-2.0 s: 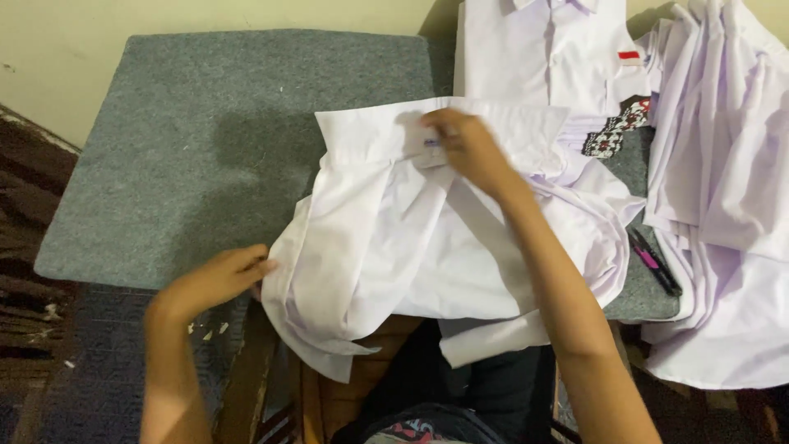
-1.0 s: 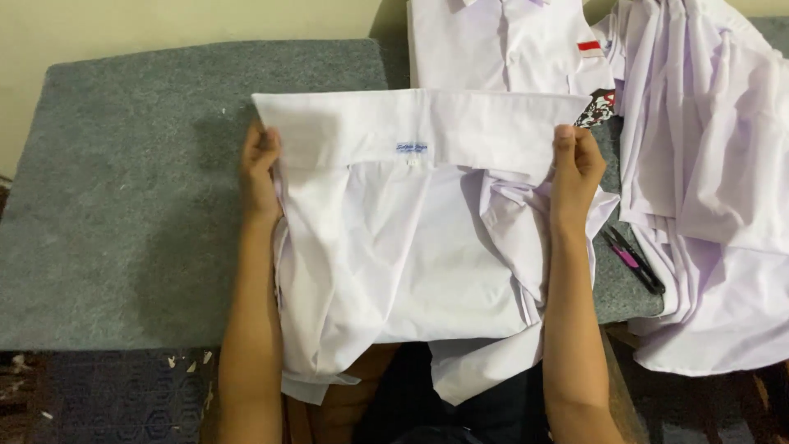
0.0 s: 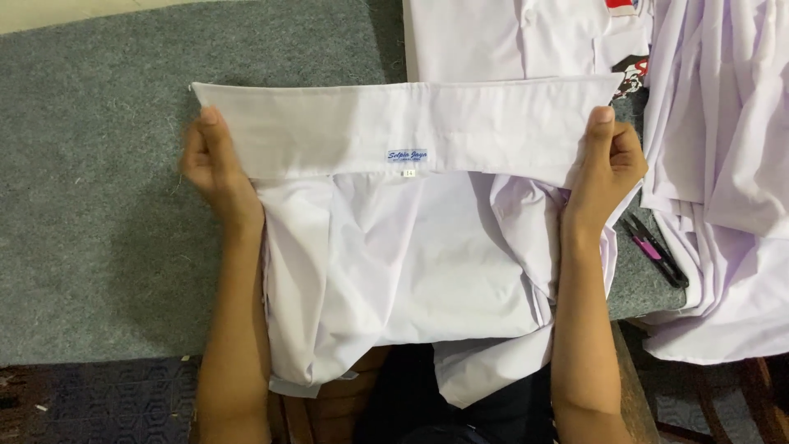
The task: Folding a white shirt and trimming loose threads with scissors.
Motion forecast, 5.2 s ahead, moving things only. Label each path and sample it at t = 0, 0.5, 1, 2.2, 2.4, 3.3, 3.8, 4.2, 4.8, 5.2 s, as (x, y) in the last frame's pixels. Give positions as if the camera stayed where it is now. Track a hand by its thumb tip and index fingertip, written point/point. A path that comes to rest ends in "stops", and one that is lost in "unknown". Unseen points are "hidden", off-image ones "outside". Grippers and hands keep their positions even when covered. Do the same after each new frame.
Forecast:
white collared shirt with blue label: (419, 234) (421, 228) (422, 224) (423, 225) (423, 225) (431, 230) (433, 249) (433, 249) (425, 239) (417, 233)
black and pink thread snips: (653, 250) (653, 250) (653, 250) (653, 250) (653, 250) (653, 250) (653, 250) (644, 248) (614, 196) (400, 143)
left hand: (208, 112)/(235, 142) (213, 125)/(249, 144) (219, 126)/(253, 137) (231, 106)/(271, 113) (237, 111)/(277, 120) (333, 158)/(333, 152) (426, 213)/(435, 209) (526, 283)/(571, 280) (329, 175)/(334, 144) (321, 162)/(322, 153)
right hand: (606, 109)/(585, 138) (339, 192)/(320, 153) (330, 168)/(342, 103) (336, 167)/(341, 156) (333, 164)/(337, 151) (346, 158)/(347, 157) (566, 202)/(564, 190) (639, 258)/(661, 244) (621, 211)/(614, 196) (371, 171)/(382, 129)

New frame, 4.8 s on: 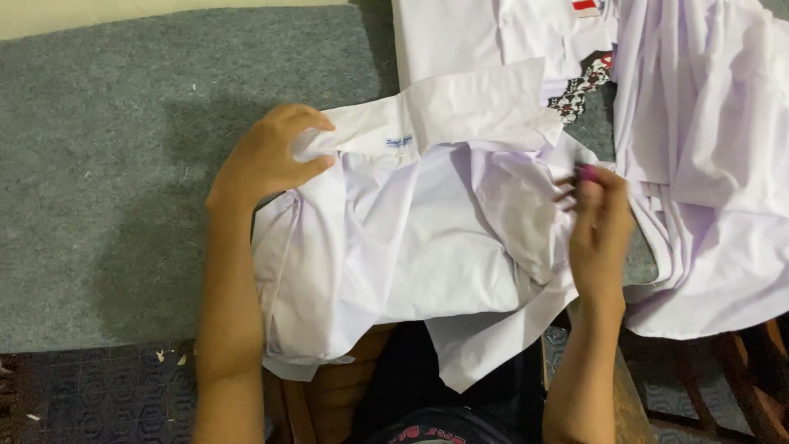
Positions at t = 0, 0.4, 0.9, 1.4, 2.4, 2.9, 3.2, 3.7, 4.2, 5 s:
black and pink thread snips: (587, 175) (391, 133) (405, 156) (397, 175) (398, 167) (396, 169) (397, 170) (409, 161) stops
left hand: (331, 163)/(334, 134) (323, 151)/(324, 142) (340, 162)/(344, 158) (359, 182)/(363, 177) (351, 169)/(352, 171) stops
right hand: (591, 184)/(585, 172) (369, 158)/(378, 118) (367, 177)/(379, 136) (369, 178)/(372, 184) (382, 173)/(382, 159) (386, 174)/(380, 161) (386, 174)/(380, 164) (390, 165)/(387, 156) (386, 172)/(380, 158) (386, 165)/(382, 160)

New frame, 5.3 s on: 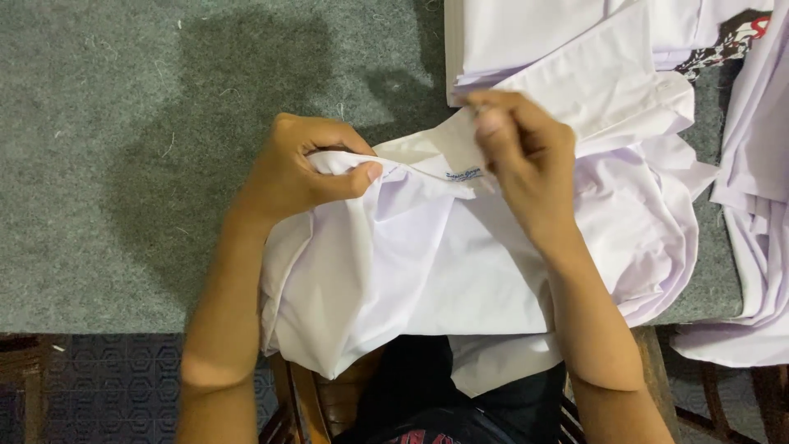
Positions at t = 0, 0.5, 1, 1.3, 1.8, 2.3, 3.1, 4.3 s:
white collared shirt with blue label: (456, 234) (453, 220) (443, 206) (440, 204) (429, 208) (426, 208) (474, 274) (470, 244)
black and pink thread snips: (529, 137) (739, 60) (754, 75) (712, 83) (666, 108) (663, 99) (755, 142) (771, 172)
left hand: (375, 165)/(372, 168) (294, 97)/(295, 89) (240, 77)/(251, 65) (234, 73)/(245, 62) (213, 73)/(224, 63) (213, 74)/(223, 63) (596, 189)/(579, 179) (604, 198)/(612, 179)
right hand: (480, 113)/(458, 104) outside/(682, 50) (725, 47)/(723, 92) (633, 92)/(680, 111) (585, 147)/(645, 135) (600, 115)/(649, 123) (653, 155)/(716, 179) (634, 188)/(735, 192)

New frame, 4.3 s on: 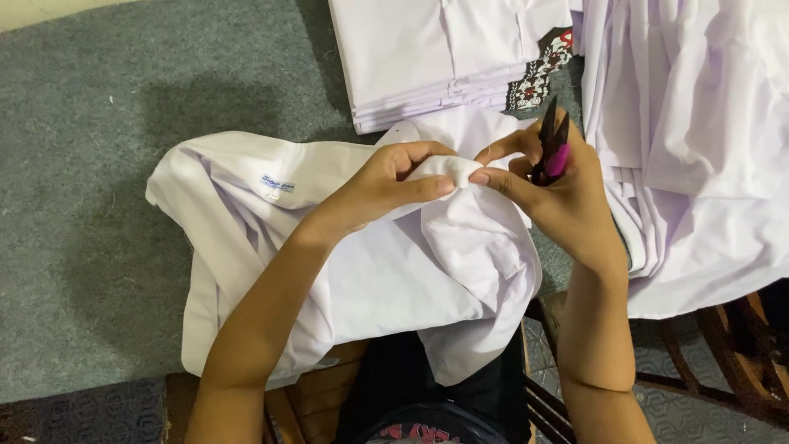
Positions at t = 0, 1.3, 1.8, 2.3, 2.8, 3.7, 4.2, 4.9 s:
black and pink thread snips: (552, 148) (505, 250) (507, 252) (508, 249) (510, 245) (484, 223) (495, 229) (490, 222)
left hand: (453, 186)/(467, 172) (449, 204)/(458, 203) (449, 206)/(455, 204) (448, 204)/(457, 202) (450, 208)/(458, 200) (445, 197)/(452, 195) (445, 196)/(449, 196) (436, 190)/(448, 186)
right hand: (475, 175)/(534, 166) (500, 204)/(480, 274) (503, 206)/(484, 275) (504, 203)/(488, 272) (504, 200)/(488, 268) (485, 224)/(498, 251) (474, 238)/(494, 217) (463, 223)/(499, 212)

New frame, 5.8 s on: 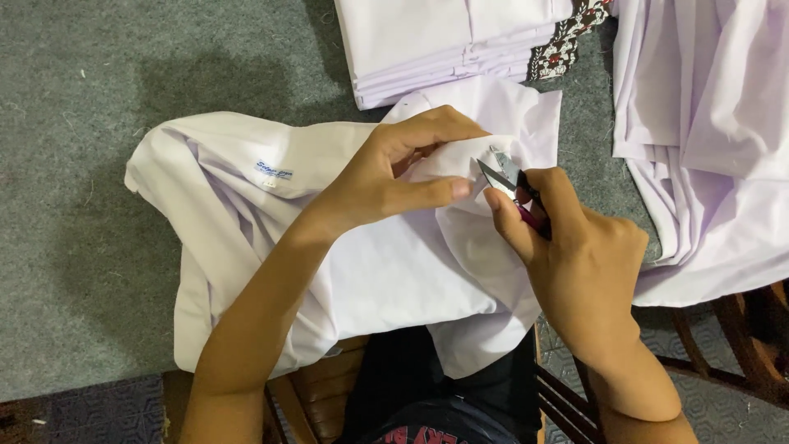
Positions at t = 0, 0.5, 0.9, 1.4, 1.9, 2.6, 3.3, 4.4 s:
black and pink thread snips: (520, 197) (529, 200) (530, 197) (591, 168) (550, 180) (540, 173) (547, 172) (543, 196)
left hand: (466, 185)/(492, 139) (460, 191)/(494, 140) (461, 187)/(492, 136) (458, 181)/(488, 144) (464, 194)/(494, 147) (476, 169)/(479, 165) (481, 170)/(486, 169) (476, 164)/(469, 172)
right hand: (493, 194)/(531, 198) (501, 194)/(538, 204) (496, 187)/(541, 206) (555, 166)/(582, 183) (499, 171)/(530, 156) (501, 161)/(502, 161) (502, 155)/(515, 174) (513, 197)/(529, 193)

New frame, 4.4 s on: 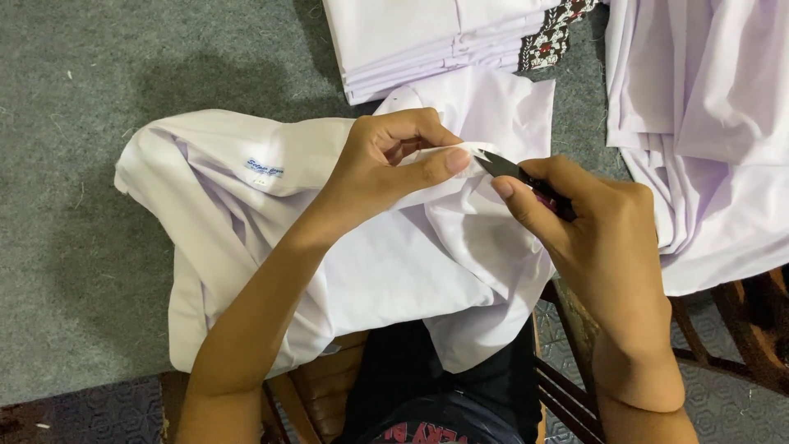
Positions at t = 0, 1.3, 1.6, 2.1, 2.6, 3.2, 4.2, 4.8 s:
black and pink thread snips: (533, 187) (597, 131) (617, 144) (616, 148) (531, 200) (560, 175) (540, 192) (538, 192)
left hand: (464, 156)/(457, 165) (472, 190)/(476, 191) (471, 184)/(473, 186) (472, 192)/(473, 196) (469, 178)/(479, 173) (471, 180)/(479, 170) (472, 181)/(482, 183) (472, 183)/(481, 184)
right hand: (502, 190)/(519, 185) (554, 133)/(544, 135) (536, 155)/(557, 111) (564, 139)/(581, 171) (489, 189)/(493, 164) (503, 172)/(499, 167) (506, 208)/(535, 193) (504, 206)/(534, 190)

